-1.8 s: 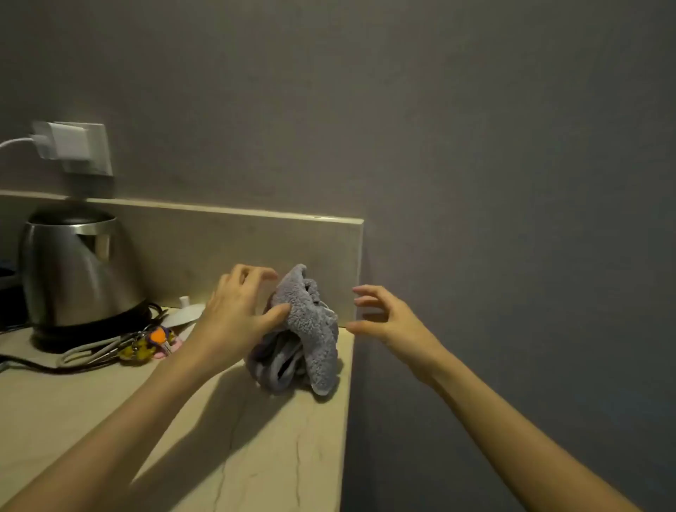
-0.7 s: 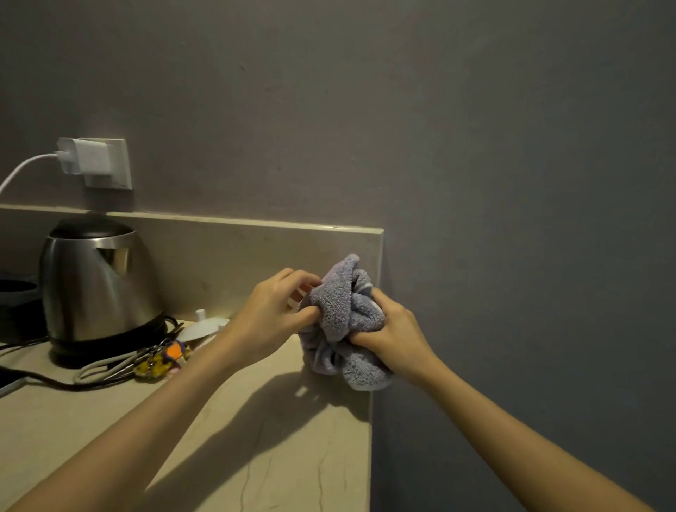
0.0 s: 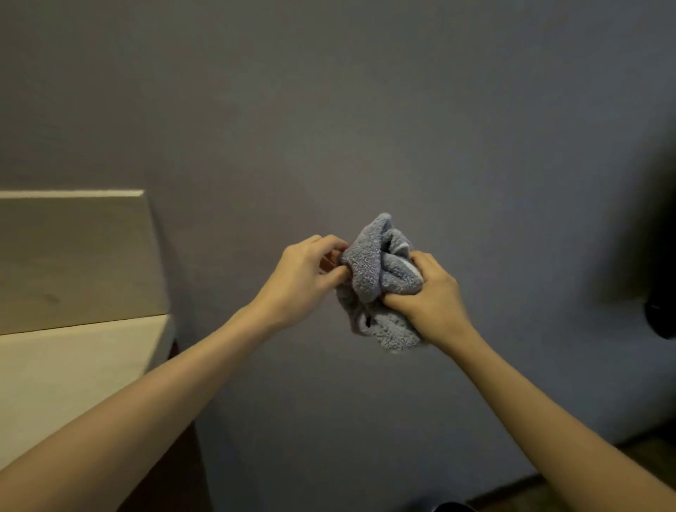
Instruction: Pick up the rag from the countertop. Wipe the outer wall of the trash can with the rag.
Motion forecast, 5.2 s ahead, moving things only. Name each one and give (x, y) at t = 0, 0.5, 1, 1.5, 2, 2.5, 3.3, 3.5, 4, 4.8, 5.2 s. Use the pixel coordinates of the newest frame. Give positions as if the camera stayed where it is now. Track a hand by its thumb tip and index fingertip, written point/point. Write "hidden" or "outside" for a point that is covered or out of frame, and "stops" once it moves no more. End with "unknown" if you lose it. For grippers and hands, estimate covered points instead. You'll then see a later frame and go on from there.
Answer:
gray and purple rag: (380, 283) (577, 381) (615, 485) outside outside outside outside outside outside outside outside
left hand: (346, 268)/(350, 253) (524, 366)/(528, 358) (500, 447)/(520, 453) outside outside outside outside outside outside outside outside
right hand: (381, 298)/(390, 271) (580, 398)/(580, 356) (616, 496)/(624, 474) outside outside outside outside outside outside outside outside

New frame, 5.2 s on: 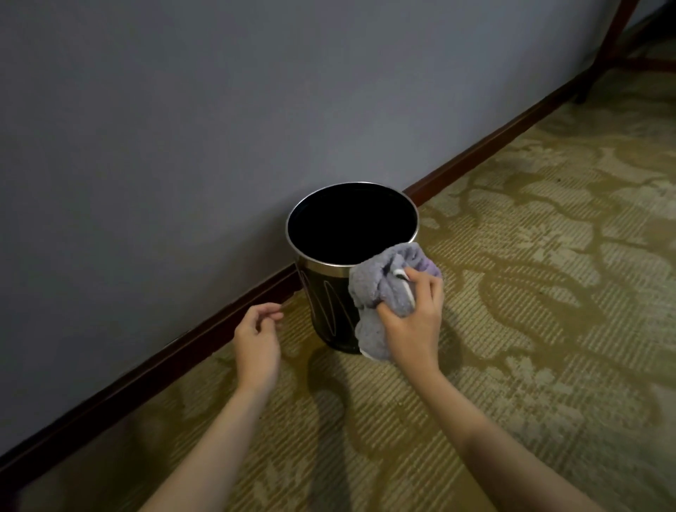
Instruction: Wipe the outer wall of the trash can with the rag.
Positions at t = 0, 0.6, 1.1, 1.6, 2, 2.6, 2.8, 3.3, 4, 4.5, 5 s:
gray and purple rag: (391, 296) (368, 334) (349, 339) (318, 307) (326, 342) (343, 333) (404, 331) (470, 303) (473, 311) (441, 309) (477, 317)
left hand: (266, 314)/(282, 305) (256, 335)/(272, 327) (250, 349)/(265, 343) (237, 355)/(251, 350) (224, 371)/(239, 367) (224, 358)/(240, 353) (241, 342)/(256, 339) (329, 293)/(337, 280) (384, 268)/(388, 258) (359, 289)/(357, 269) (400, 249)/(403, 244)
right hand: (380, 300)/(397, 272) (356, 347)/(354, 318) (338, 356)/(329, 328) (312, 318)/(313, 285) (313, 340)/(308, 316) (340, 350)/(331, 321) (399, 347)/(386, 325) (473, 306)/(475, 274) (479, 306)/(494, 273) (448, 304)/(462, 275) (482, 309)/(500, 286)

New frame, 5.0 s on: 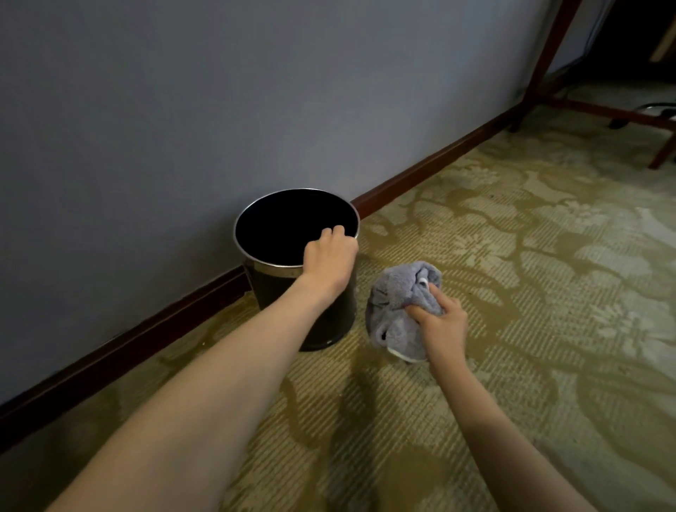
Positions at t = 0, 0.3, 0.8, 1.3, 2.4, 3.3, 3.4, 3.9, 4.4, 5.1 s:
gray and purple rag: (405, 309) (394, 300) (322, 283) (273, 309) (151, 363) (217, 332) (232, 331) (220, 310) (337, 290) (339, 302)
black trash can with chrome rim: (301, 267) (289, 268) (231, 285) (191, 341) (188, 366) (193, 358) (196, 351) (237, 317) (248, 302) (246, 304)
left hand: (337, 247)/(341, 243) (322, 257)/(320, 253) (214, 319)/(212, 321) (146, 361)/(140, 390) (89, 415)/(102, 422) (110, 398)/(122, 409) (116, 384)/(118, 403) (163, 311)/(168, 320) (210, 280)/(205, 292) (224, 287)/(215, 303)
right hand: (408, 302)/(425, 283) (399, 293)/(415, 272) (318, 278)/(332, 250) (262, 311)/(275, 275) (156, 399)/(123, 368) (195, 337)/(191, 297) (210, 330)/(211, 292) (185, 306)/(191, 267) (314, 259)/(327, 246) (324, 272)/(341, 254)

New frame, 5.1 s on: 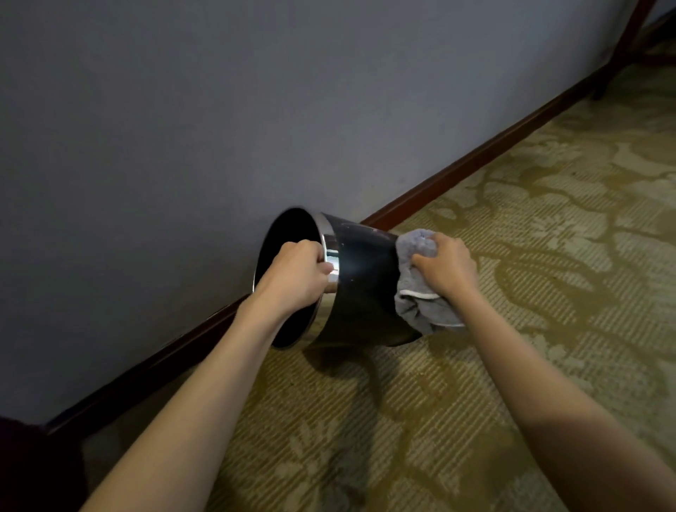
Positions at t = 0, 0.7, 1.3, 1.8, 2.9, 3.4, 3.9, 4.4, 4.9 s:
gray and purple rag: (428, 282) (434, 309) (407, 256) (429, 270) (453, 304) (431, 298) (372, 265) (445, 293) (431, 284)
black trash can with chrome rim: (340, 282) (356, 270) (367, 278) (360, 287) (375, 295) (353, 299) (345, 306) (359, 301) (356, 299)
left hand: (331, 264)/(326, 278) (342, 233)/(339, 249) (340, 249)/(331, 261) (310, 273)/(303, 283) (359, 240)/(363, 244) (328, 246)/(324, 244) (296, 260)/(291, 259) (328, 250)/(322, 251) (322, 249)/(320, 248)
right hand: (414, 252)/(428, 235) (409, 301)/(423, 270) (379, 245)/(387, 213) (402, 247)/(413, 224) (433, 268)/(454, 251) (404, 265)/(423, 246) (338, 256)/(346, 226) (417, 262)/(430, 244) (412, 256)/(421, 235)

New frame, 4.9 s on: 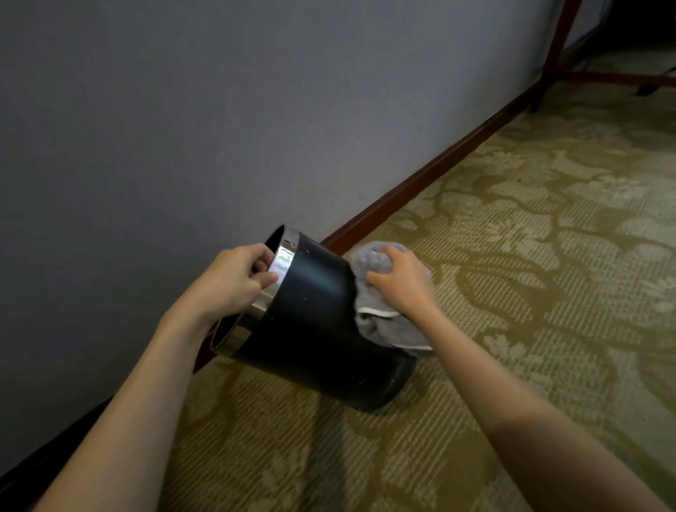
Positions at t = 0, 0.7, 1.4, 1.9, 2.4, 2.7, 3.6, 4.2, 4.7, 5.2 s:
gray and purple rag: (390, 298) (371, 330) (383, 305) (427, 332) (377, 303) (414, 340) (372, 335) (387, 344) (338, 299) (392, 333)
black trash can with chrome rim: (314, 320) (325, 314) (329, 328) (331, 335) (324, 340) (311, 342) (294, 338) (303, 342) (299, 351) (300, 352)
left hand: (276, 272)/(274, 272) (300, 259)/(297, 261) (301, 278)/(294, 277) (277, 290)/(284, 290) (257, 290)/(264, 290) (240, 292)/(252, 292) (247, 259)/(253, 268) (270, 248)/(264, 263) (248, 265)/(244, 270) (254, 265)/(254, 270)
right hand: (369, 272)/(377, 250) (342, 348)/(348, 306) (358, 281)/(368, 248) (402, 303)/(404, 299) (350, 293)/(356, 258) (384, 315)/(389, 294) (343, 336)/(349, 296) (360, 327)/(365, 293) (315, 281)/(313, 256) (364, 303)/(369, 296)

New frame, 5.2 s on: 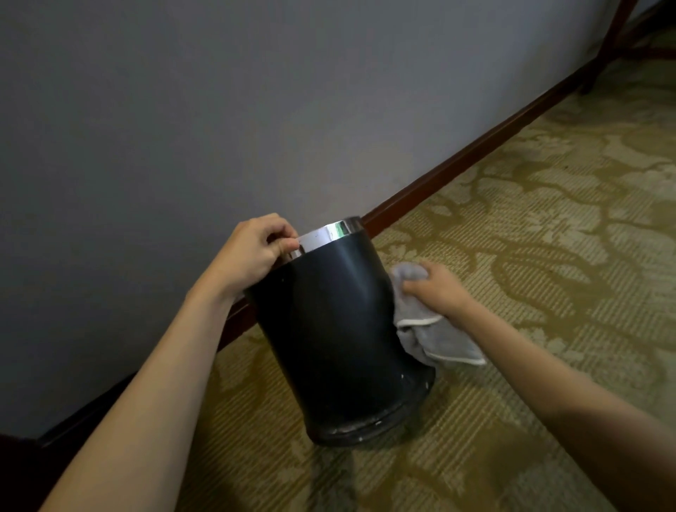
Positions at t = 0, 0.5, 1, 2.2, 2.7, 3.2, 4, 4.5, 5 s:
gray and purple rag: (429, 318) (402, 325) (399, 356) (388, 332) (403, 347) (338, 287) (351, 310) (385, 372) (404, 414)
black trash can with chrome rim: (338, 329) (316, 331) (307, 345) (310, 356) (305, 357) (304, 361) (291, 363) (292, 364) (285, 364)
left hand: (296, 241)/(296, 246) (275, 234)/(263, 253) (287, 225)/(268, 251) (282, 241)/(280, 250) (275, 242)/(278, 251) (274, 247)/(272, 256) (265, 249)/(268, 256) (262, 248)/(267, 254) (243, 253)/(249, 256)
right hand: (402, 286)/(405, 279) (378, 302)/(387, 274) (371, 332)/(383, 300) (362, 305)/(366, 281) (374, 315)/(380, 310) (313, 259)/(320, 232) (322, 306)/(334, 265) (367, 332)/(368, 324) (375, 378)/(378, 361)

